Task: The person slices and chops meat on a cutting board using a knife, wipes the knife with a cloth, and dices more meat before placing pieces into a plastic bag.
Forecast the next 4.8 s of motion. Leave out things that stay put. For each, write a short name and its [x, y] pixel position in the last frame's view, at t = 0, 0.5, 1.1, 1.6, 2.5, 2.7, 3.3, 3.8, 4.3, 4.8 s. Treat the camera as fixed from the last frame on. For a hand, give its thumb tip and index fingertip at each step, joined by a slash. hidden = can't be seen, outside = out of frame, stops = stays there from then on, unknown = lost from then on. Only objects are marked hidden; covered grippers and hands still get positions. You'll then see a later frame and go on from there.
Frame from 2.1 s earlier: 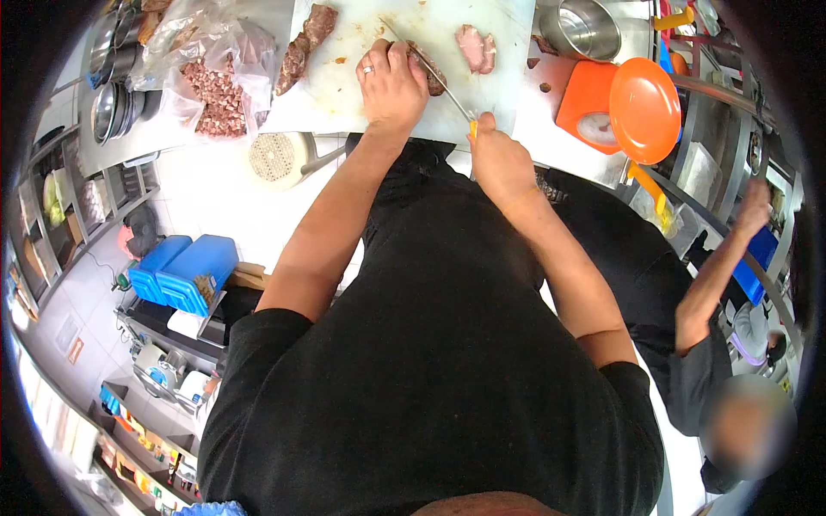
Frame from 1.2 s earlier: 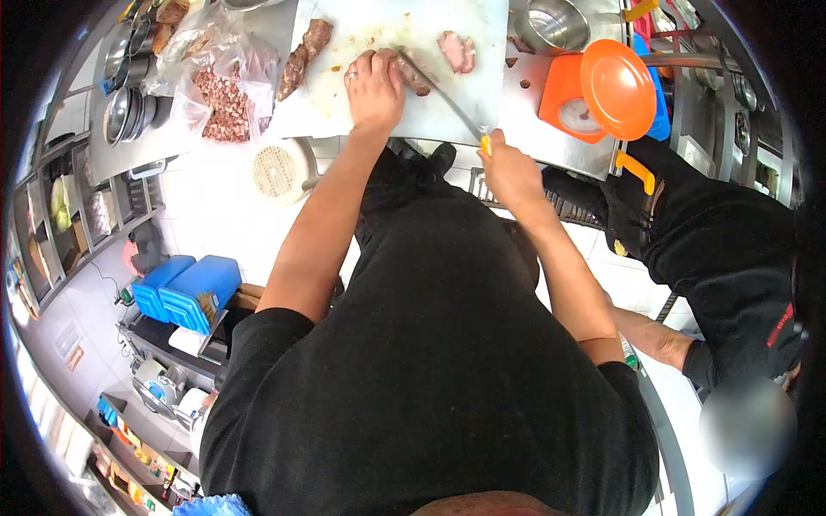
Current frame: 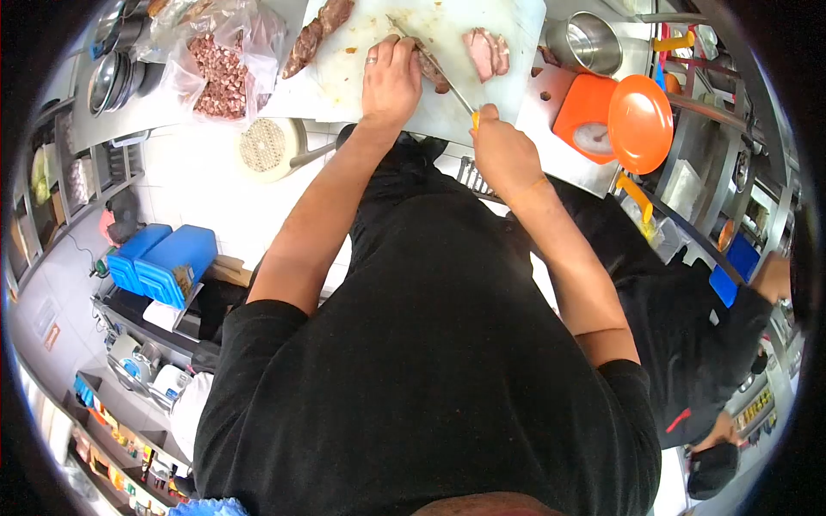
yellow-handled knife: [447, 80] [462, 106] [436, 69] [454, 94] [440, 80] [432, 72] [456, 111] [445, 79] [455, 107] [451, 104]
left hand: [415, 57]/[411, 41] [413, 57]/[411, 43] [414, 56]/[412, 42] [409, 57]/[406, 44] [411, 58]/[406, 41] [408, 57]/[406, 42] [409, 59]/[406, 48] [408, 58]/[406, 48] [405, 61]/[398, 52] [405, 59]/[399, 48]
right hand: [480, 131]/[489, 127] [488, 166]/[505, 156] [463, 122]/[478, 115] [482, 153]/[503, 142] [467, 136]/[486, 128] [458, 125]/[476, 118] [481, 165]/[497, 157] [471, 127]/[488, 120] [486, 166]/[504, 158] [485, 161]/[499, 155]

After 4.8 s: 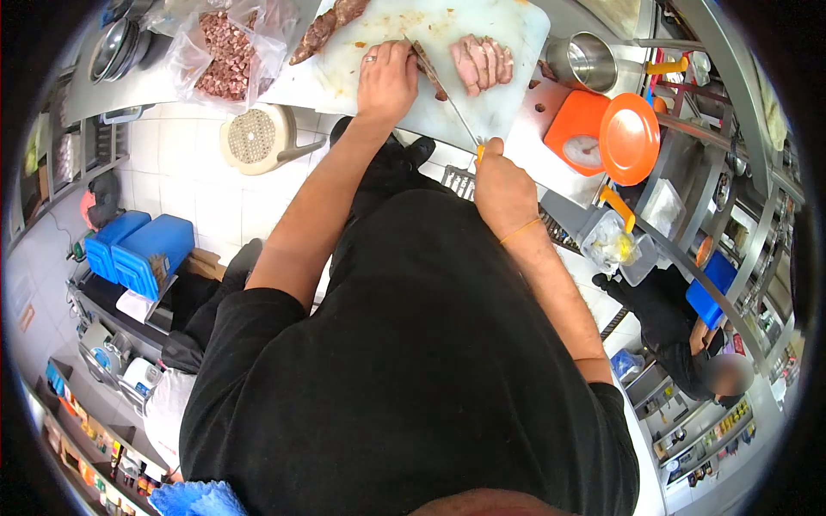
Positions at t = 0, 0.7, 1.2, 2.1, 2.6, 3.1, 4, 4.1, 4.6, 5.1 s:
yellow-handled knife: [453, 106] [448, 96] [439, 85] [428, 62] [440, 89] [447, 109] [452, 125] [450, 116] [458, 98] [446, 106]
right hand: [480, 162]/[495, 158] [474, 144]/[488, 140] [458, 144]/[476, 139] [446, 112]/[465, 105] [464, 151]/[483, 142] [468, 168]/[486, 162] [470, 184]/[486, 177] [466, 170]/[484, 164] [477, 152]/[496, 144] [473, 164]/[488, 157]

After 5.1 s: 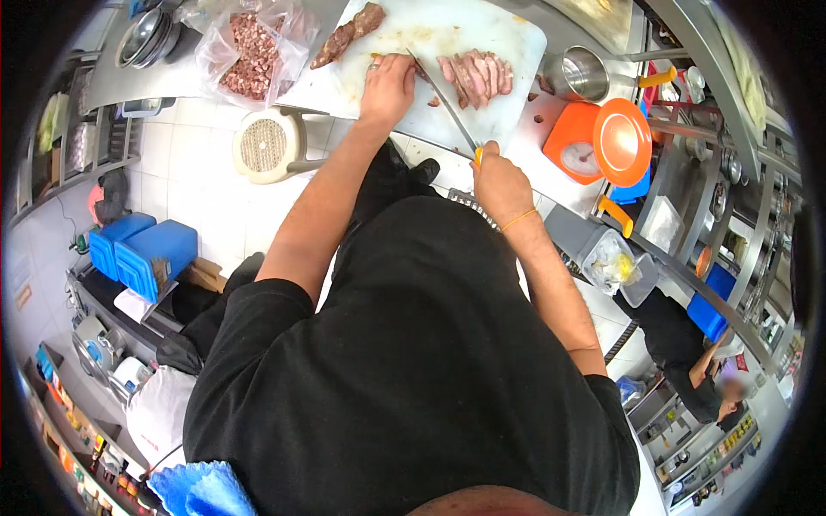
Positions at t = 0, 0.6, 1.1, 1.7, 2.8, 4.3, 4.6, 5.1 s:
yellow-handled knife: [452, 111] [439, 91] [489, 119] [474, 140] [429, 97] [418, 89] [418, 92] [430, 85]
short chunk of cooked meat: [418, 72] [416, 68] [420, 66] [379, 71] [412, 82] [412, 74] [411, 75] [414, 80]
left hand: [412, 70]/[411, 64] [410, 70]/[411, 62] [416, 69]/[425, 58] [392, 76]/[386, 72] [406, 85]/[402, 79] [405, 81]/[408, 77] [405, 80]/[409, 75] [405, 82]/[413, 71]
right hand: [476, 165]/[490, 159] [459, 139]/[474, 135] [497, 172]/[517, 165] [491, 190]/[503, 183] [437, 145]/[455, 147] [423, 142]/[444, 142] [419, 141]/[440, 140] [431, 136]/[451, 138]

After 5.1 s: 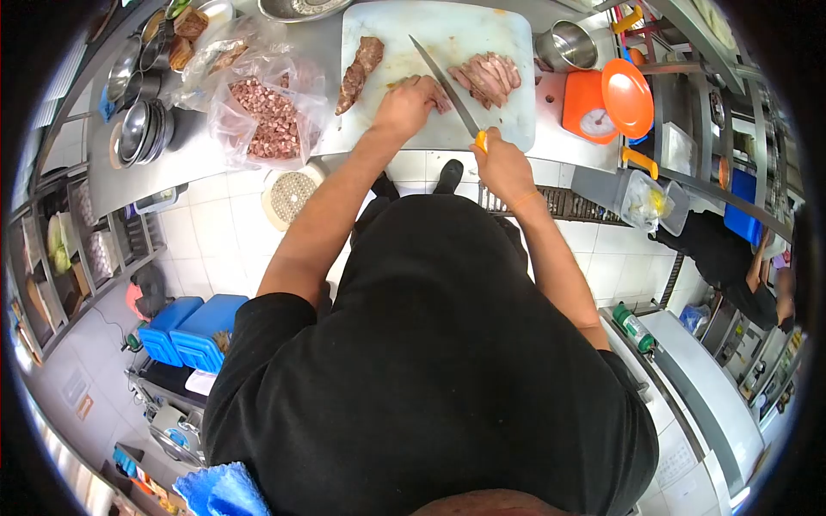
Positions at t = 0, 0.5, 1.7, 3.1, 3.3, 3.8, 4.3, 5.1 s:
yellow-handled knife: [456, 101] [482, 124] [456, 112] [431, 95] [424, 82] [424, 87] [423, 90] [475, 127]
left hand: [429, 104]/[433, 91] [436, 113]/[446, 97] [441, 111]/[438, 96] [433, 111]/[427, 109] [428, 110]/[429, 106] [421, 112]/[422, 109] [419, 112]/[418, 109] [388, 102]/[393, 89]
right hand: [474, 147]/[490, 143] [497, 170]/[513, 168] [477, 155]/[493, 151] [454, 142]/[467, 138] [450, 126]/[463, 121] [445, 129]/[460, 123] [439, 135]/[457, 130] [481, 167]/[495, 172]

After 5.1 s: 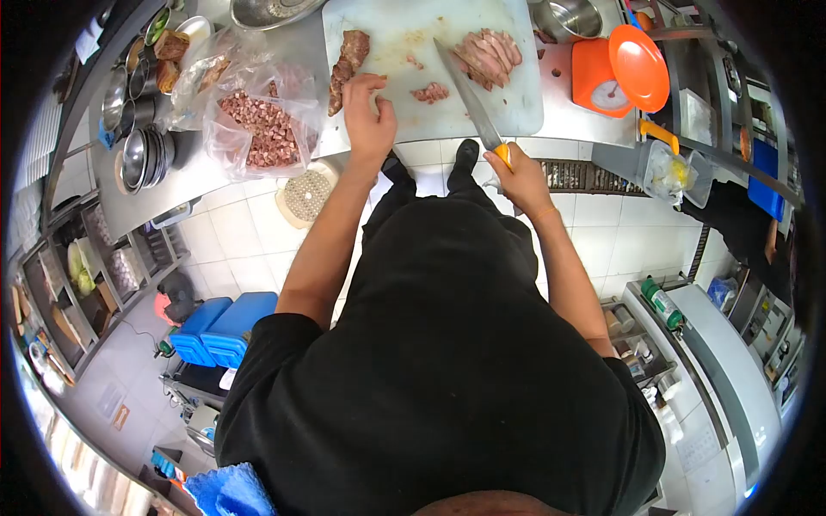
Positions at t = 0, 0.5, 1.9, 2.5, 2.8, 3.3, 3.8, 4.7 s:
yellow-handled knife: [476, 112] [451, 79] [430, 140] [301, 127] [293, 104] [435, 87] [566, 99] [507, 89]
thin pink meat slices: hidden hidden hidden hidden hidden [446, 65] [491, 69] [469, 69]
left hand: [378, 98]/[381, 84] [433, 90]/[415, 66] [416, 76]/[424, 53] [243, 104]/[234, 92] [212, 121]/[200, 111] [232, 112]/[218, 100] [470, 64]/[479, 55] [450, 66]/[445, 52]
right hand: [487, 155]/[504, 157] [461, 121]/[479, 133] [423, 161]/[432, 172] [319, 155]/[347, 143] [313, 135]/[343, 132] [458, 139]/[477, 144] [583, 146]/[593, 149] [537, 130]/[551, 128]

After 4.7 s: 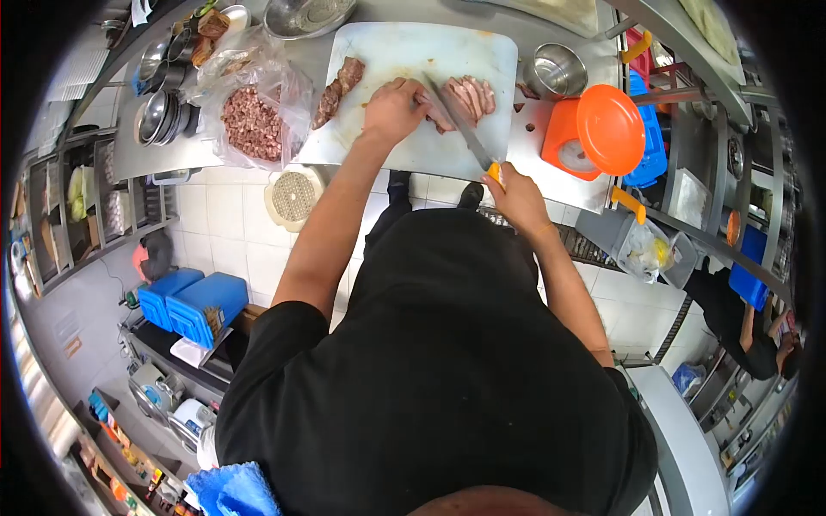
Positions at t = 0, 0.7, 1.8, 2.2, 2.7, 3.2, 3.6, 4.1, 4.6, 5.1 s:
yellow-handled knife: [469, 134] [513, 145] [528, 143] [444, 152] [469, 123] [432, 118] [394, 142] [385, 155] [444, 133] [439, 134]
thin pink meat slices: [436, 111] [450, 101] [450, 88] [367, 130] [375, 127] [299, 146] [295, 156] [297, 158] [302, 154] [306, 154]
narrow browned meat strip: [436, 124] [436, 124] [436, 124] [436, 124] [467, 95] [455, 92] stops
left hand: [422, 105]/[422, 92] [436, 100]/[443, 86] [436, 95]/[434, 78] [368, 137]/[362, 141] [381, 132]/[375, 133] [306, 150]/[308, 152] [301, 160]/[302, 163] [301, 162]/[300, 165] [309, 160]/[310, 160] [311, 158]/[312, 160]
right hand: [487, 177]/[505, 177] [516, 197]/[533, 203] [542, 193]/[553, 192] [477, 192]/[490, 185] [477, 167]/[489, 177] [437, 158]/[453, 172] [403, 179]/[419, 186] [398, 194]/[412, 202] [450, 173]/[452, 194] [440, 175]/[454, 190]

